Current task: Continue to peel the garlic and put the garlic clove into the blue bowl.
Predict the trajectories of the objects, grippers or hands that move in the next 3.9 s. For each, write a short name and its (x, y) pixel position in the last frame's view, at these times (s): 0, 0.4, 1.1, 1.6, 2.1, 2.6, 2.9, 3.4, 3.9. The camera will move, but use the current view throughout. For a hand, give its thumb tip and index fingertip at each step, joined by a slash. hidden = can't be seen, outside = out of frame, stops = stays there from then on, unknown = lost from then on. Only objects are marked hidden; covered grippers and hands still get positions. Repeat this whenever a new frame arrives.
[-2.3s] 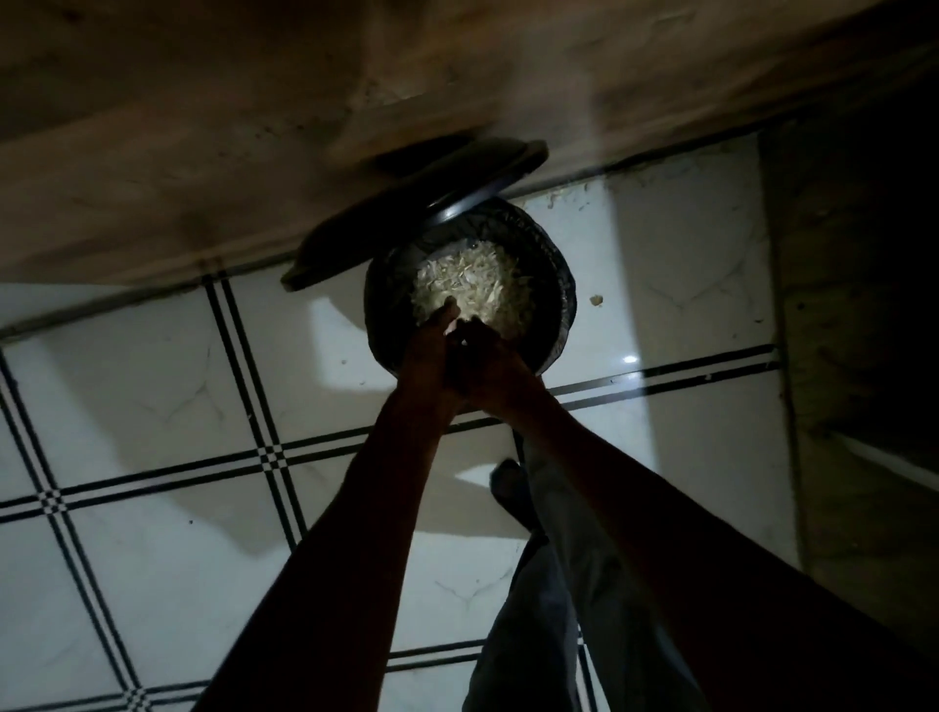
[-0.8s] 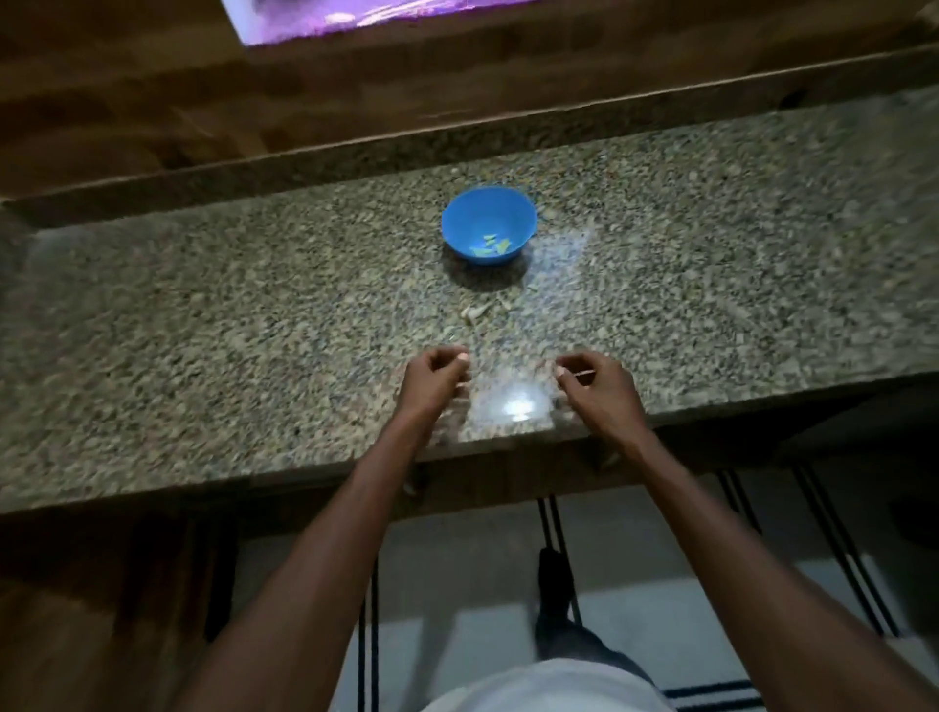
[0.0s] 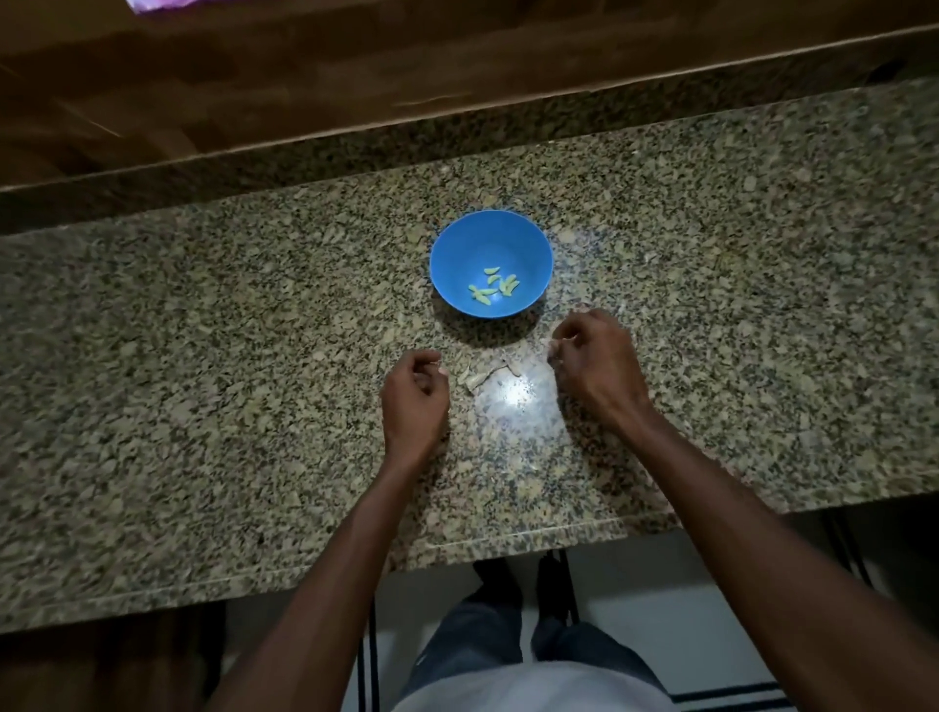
small peeled garlic clove: (555, 349) (517, 275) (515, 283) hidden hidden hidden hidden hidden hidden
small garlic clove: hidden hidden (527, 378) (526, 387) (531, 400) (521, 405) stops
garlic bulb remnant with stem: (480, 379) (500, 359) (517, 389) (512, 400) (506, 411) stops
left hand: (437, 369)/(437, 359) (497, 365)/(493, 352) (514, 377)/(517, 379) (521, 390)/(517, 401) (487, 406)/(487, 408) (464, 416)/(464, 406) (463, 414)/(463, 408) (462, 411)/(463, 405) (459, 409)/(460, 401)
right hand: (567, 344)/(560, 349) (522, 265)/(521, 262) (538, 375)/(531, 367) (528, 385)/(529, 384) (542, 393)/(534, 393) (533, 399)/(537, 405) (527, 408)/(534, 419) (537, 409)/(540, 416) (541, 403)/(532, 413)

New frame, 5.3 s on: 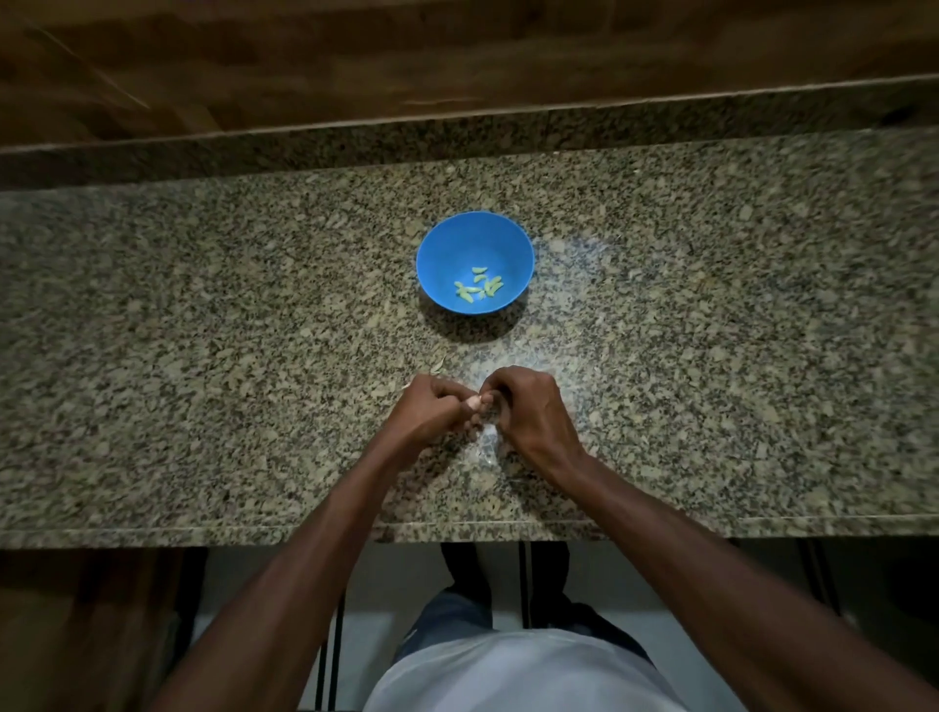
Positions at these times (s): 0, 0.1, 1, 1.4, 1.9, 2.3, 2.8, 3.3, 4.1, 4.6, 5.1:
small garlic clove: (480, 399) (480, 396) (478, 377) (473, 373) (472, 377) (470, 381) (475, 385) (472, 383) (494, 378) (507, 382) (505, 389)
left hand: (472, 406)/(482, 413) (469, 416)/(484, 411) (459, 390)/(471, 384) (464, 367)/(468, 377) (464, 373)/(468, 388) (461, 377)/(462, 384) (453, 384)/(462, 387) (464, 381)/(465, 388) (491, 377)/(488, 383) (505, 393)/(499, 380) (481, 391)/(492, 394)
right hand: (499, 397)/(488, 400) (499, 397)/(487, 396) (479, 377)/(481, 387) (478, 371)/(480, 376) (485, 377)/(478, 379) (473, 385)/(476, 386) (481, 391)/(474, 393) (476, 382)/(478, 386) (501, 381)/(499, 377) (512, 388)/(510, 381) (508, 397)/(512, 391)

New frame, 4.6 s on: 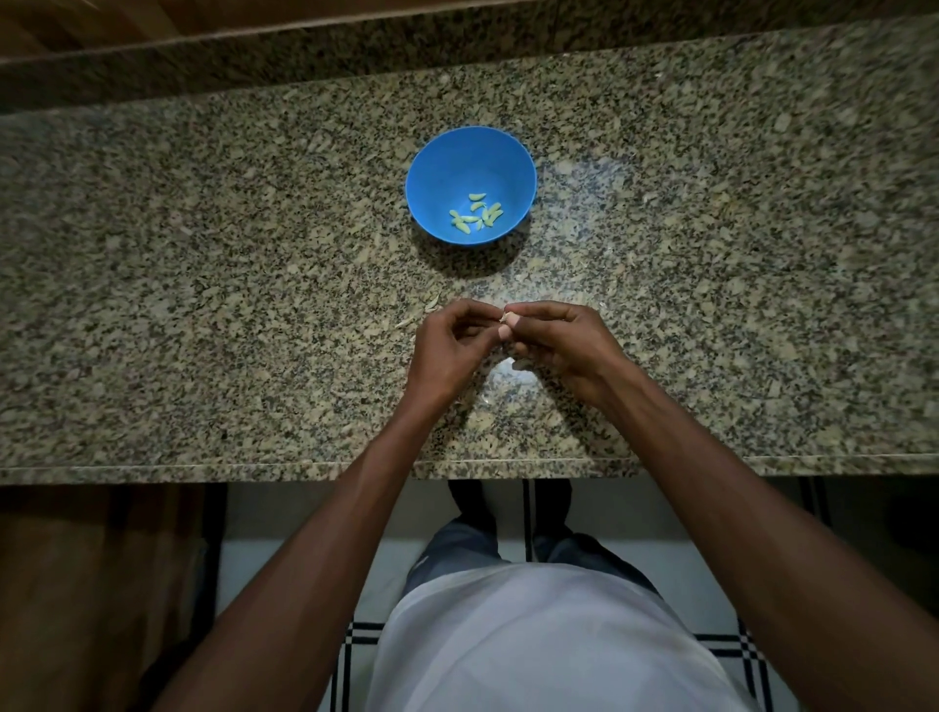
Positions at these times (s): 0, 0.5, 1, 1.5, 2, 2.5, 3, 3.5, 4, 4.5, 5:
left hand: (502, 330)/(496, 317) (478, 328)/(489, 332) (490, 330)/(489, 328) (492, 324)/(484, 328) (489, 323)/(481, 323) (500, 326)/(488, 324) (495, 326)/(482, 328) (490, 328)/(477, 332) (481, 321)/(486, 332) (477, 320)/(478, 329) (478, 333)/(466, 339)
right hand: (509, 325)/(508, 318) (505, 334)/(511, 328) (505, 328)/(502, 328) (500, 326)/(502, 330) (498, 325)/(496, 321) (497, 328)/(501, 319) (501, 328)/(495, 314) (499, 321)/(489, 305) (498, 320)/(492, 315) (496, 325)/(492, 318) (517, 323)/(514, 315)

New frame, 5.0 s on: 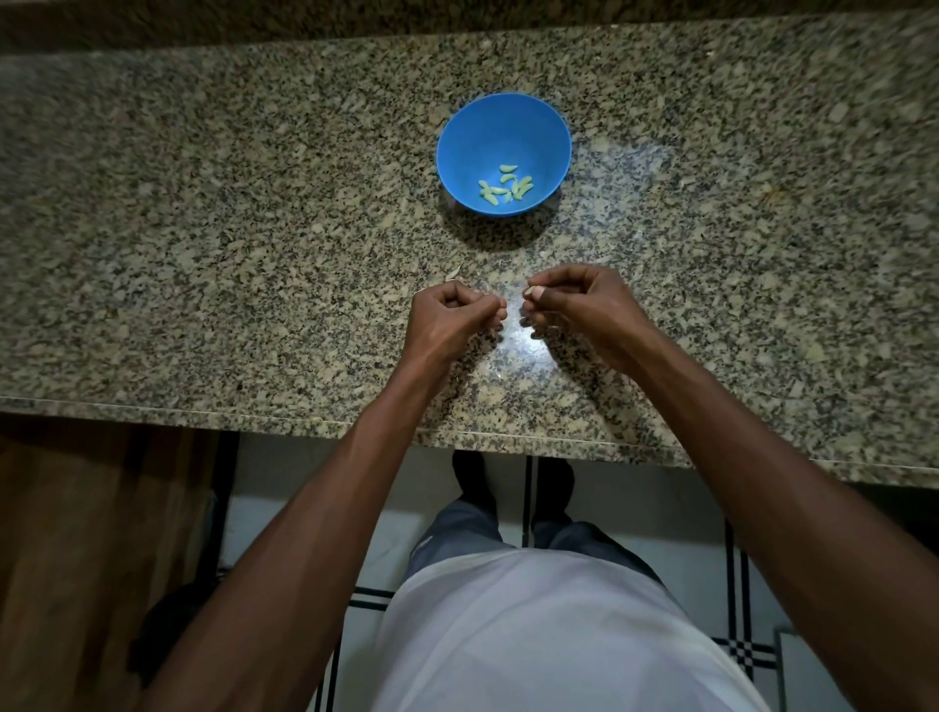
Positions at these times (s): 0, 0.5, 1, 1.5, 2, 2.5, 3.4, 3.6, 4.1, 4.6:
small garlic clove: (528, 291) (576, 258) hidden hidden hidden (581, 257) stops
garlic bulb remnant with stem: hidden (488, 317) (488, 317) (489, 314) (520, 266) (522, 270) (527, 276) stops
left hand: (497, 306)/(484, 310) (458, 296)/(446, 282) (433, 289)/(428, 282) (439, 270)/(449, 259) (460, 321)/(476, 310) (406, 310)/(428, 271) (445, 333)/(465, 307) (442, 319)/(462, 287) (462, 289)/(479, 268) (438, 311)/(459, 281)
right hand: (538, 298)/(535, 291) (589, 258)/(577, 251) (534, 288)/(528, 292) (490, 309)/(489, 314) (521, 269)/(514, 261) (505, 308)/(497, 320) (535, 328)/(519, 329) (541, 336)/(527, 343) (533, 337)/(527, 333) (538, 345)/(534, 342)

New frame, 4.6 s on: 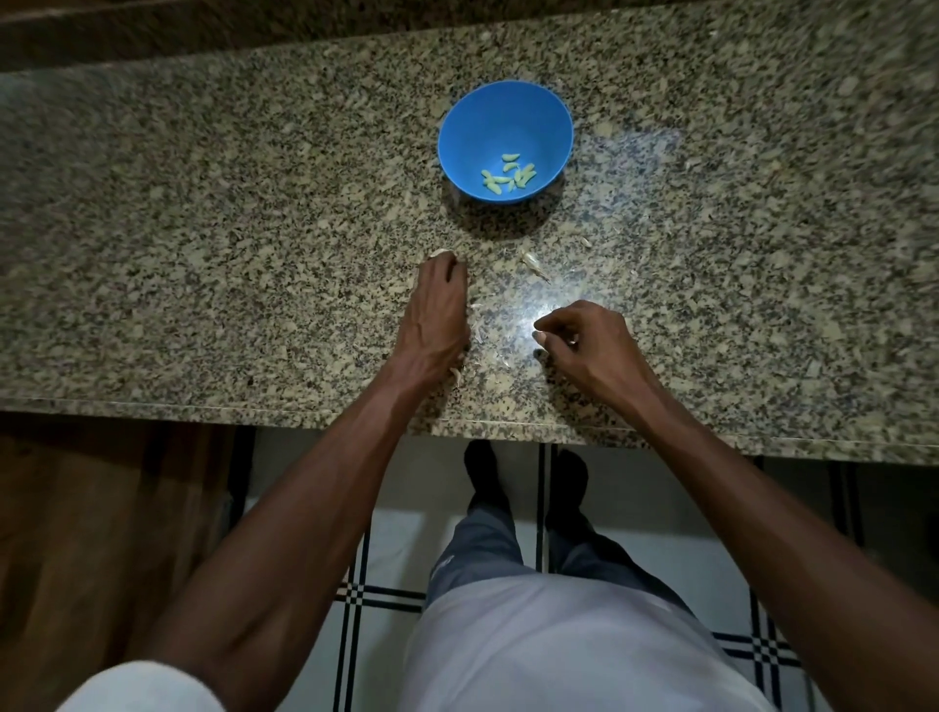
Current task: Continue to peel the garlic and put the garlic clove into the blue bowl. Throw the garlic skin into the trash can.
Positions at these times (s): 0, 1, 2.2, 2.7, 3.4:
bunch of papery garlic skins: hidden (445, 349) (466, 344) (468, 351) (400, 344)
left hand: (444, 301)/(465, 271) (453, 368)/(436, 338) (460, 362)/(459, 333) (459, 350)/(467, 348) (395, 347)/(395, 343)
right hand: (545, 330)/(540, 328) (496, 347)/(488, 319) (489, 363)/(484, 351) (479, 356)/(476, 359) (405, 338)/(403, 344)

